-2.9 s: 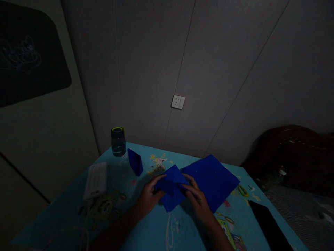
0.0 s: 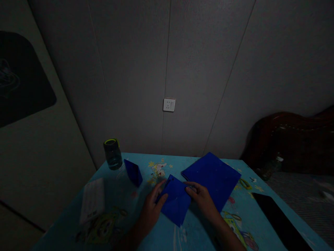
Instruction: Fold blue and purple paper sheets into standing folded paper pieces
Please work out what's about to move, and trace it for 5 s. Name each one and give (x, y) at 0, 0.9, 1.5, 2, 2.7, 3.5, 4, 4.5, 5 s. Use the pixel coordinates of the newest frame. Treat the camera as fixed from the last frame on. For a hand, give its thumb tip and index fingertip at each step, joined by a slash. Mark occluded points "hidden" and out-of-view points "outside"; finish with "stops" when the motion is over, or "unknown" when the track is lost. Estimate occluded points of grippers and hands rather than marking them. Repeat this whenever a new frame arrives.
blue paper folded into a boat: (175, 199) (177, 192) (174, 193) (175, 188) (168, 191) (174, 195) (177, 203) (177, 210) (178, 211)
left hand: (166, 193)/(165, 180) (172, 201)/(170, 183) (168, 205)/(169, 195) (171, 194)/(166, 188) (163, 191)/(165, 183) (168, 191)/(169, 183) (174, 200)/(171, 206) (179, 209)/(177, 205) (178, 207)/(175, 198)
right hand: (186, 187)/(182, 183) (179, 196)/(175, 195) (182, 195)/(182, 187) (181, 192)/(186, 199) (183, 201)/(174, 196) (177, 206)/(175, 185) (179, 196)/(181, 207) (176, 202)/(180, 217) (178, 198)/(182, 209)

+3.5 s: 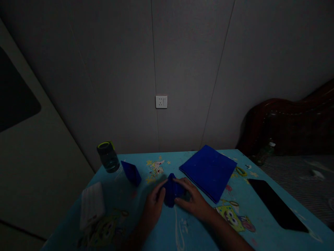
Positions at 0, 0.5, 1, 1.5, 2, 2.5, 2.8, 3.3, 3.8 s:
blue paper folded into a boat: (172, 190) (176, 197) (176, 204) (177, 205) (173, 187) (181, 195) (177, 192) (178, 197) (174, 199)
left hand: (165, 187)/(167, 179) (172, 195)/(170, 201) (178, 202)/(176, 199) (177, 201)/(174, 192) (160, 188)/(160, 183) (182, 208)/(177, 185) (180, 195)/(176, 191) (174, 201)/(177, 204) (179, 200)/(177, 208)
right hand: (175, 200)/(172, 180) (177, 191)/(180, 201) (174, 197)/(179, 210) (176, 193)/(181, 202) (190, 175)/(185, 176) (189, 176)/(187, 180) (179, 183)/(178, 183) (183, 193)/(177, 189) (181, 195)/(173, 189)

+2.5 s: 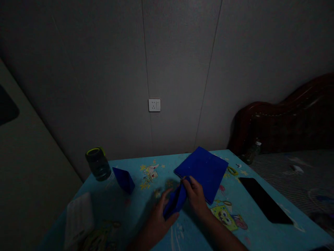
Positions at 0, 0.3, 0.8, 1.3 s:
blue paper folded into a boat: (176, 199) (172, 197) (173, 202) (169, 204)
left hand: (177, 213)/(171, 189) (174, 199)/(171, 195) (169, 206)/(172, 209) (173, 205)/(172, 214)
right hand: (183, 179)/(181, 183) (173, 188)/(172, 187) (177, 197)/(172, 194) (176, 200)/(168, 194)

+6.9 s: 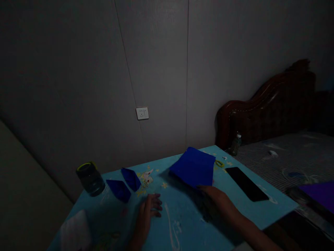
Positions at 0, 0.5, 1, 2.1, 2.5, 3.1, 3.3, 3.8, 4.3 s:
blue paper sheet: (193, 169) (176, 216) (182, 211) (175, 205) (173, 212) (172, 213) (173, 213) (174, 211) (163, 187)
left hand: (150, 194)/(160, 198) (158, 200)/(159, 194) (160, 203)/(161, 195) (158, 204)/(163, 196) (171, 225)/(173, 209) (165, 219)/(168, 219) (162, 212)/(168, 207) (169, 218)/(166, 193) (148, 186)/(145, 180)
right hand: (206, 197)/(197, 192) (207, 228)/(197, 212) (193, 190)/(191, 185) (187, 196)/(186, 185) (183, 212)/(176, 210) (182, 215)/(179, 216) (181, 205)/(177, 204) (183, 204)/(180, 193) (176, 173)/(181, 170)

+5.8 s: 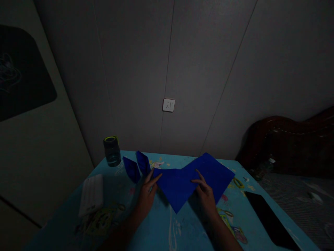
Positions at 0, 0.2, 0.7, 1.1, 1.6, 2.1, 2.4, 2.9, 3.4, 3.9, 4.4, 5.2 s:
blue paper sheet: (176, 187) (176, 186) (174, 186) (174, 197) (176, 181) (175, 177) (175, 175) (175, 174) (175, 173) (174, 177) (171, 174) (172, 190)
left hand: (156, 182)/(161, 174) (157, 182)/(159, 171) (158, 179)/(149, 167) (158, 184)/(156, 179) (159, 181)/(160, 178) (158, 178)/(157, 181) (158, 179)/(156, 173) (157, 177)/(157, 179) (160, 180)/(157, 175) (161, 186)/(163, 180) (173, 198)/(178, 186) (167, 186)/(168, 184)
right hand: (194, 183)/(191, 182) (192, 184)/(190, 181) (193, 182)/(196, 170) (193, 189)/(191, 187) (198, 181)/(192, 186) (196, 180)/(191, 192) (195, 180)/(189, 191) (194, 180)/(189, 188) (192, 183)/(193, 179) (190, 185)/(188, 186) (179, 188)/(174, 186) (183, 198)/(179, 188)

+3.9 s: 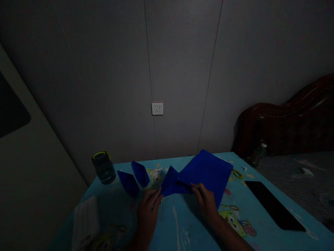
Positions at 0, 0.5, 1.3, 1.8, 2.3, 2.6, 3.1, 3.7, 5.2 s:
blue paper sheet: (173, 183) (170, 181) (174, 198) (177, 200) (177, 193) (179, 191) (174, 189) (175, 195) (168, 202)
left hand: (161, 196)/(162, 188) (175, 206)/(179, 192) (168, 195)/(169, 191) (167, 194)/(165, 185) (167, 198)/(169, 198) (169, 200)/(171, 195) (166, 200)/(166, 189) (165, 202)/(168, 195) (169, 205)/(165, 191)
right hand: (191, 188)/(189, 189) (180, 194)/(175, 192) (186, 204)/(180, 193) (187, 190)/(184, 179) (189, 193)/(188, 192) (190, 190)/(189, 194) (185, 203)/(181, 186) (187, 209)/(181, 189) (179, 212)/(172, 200)

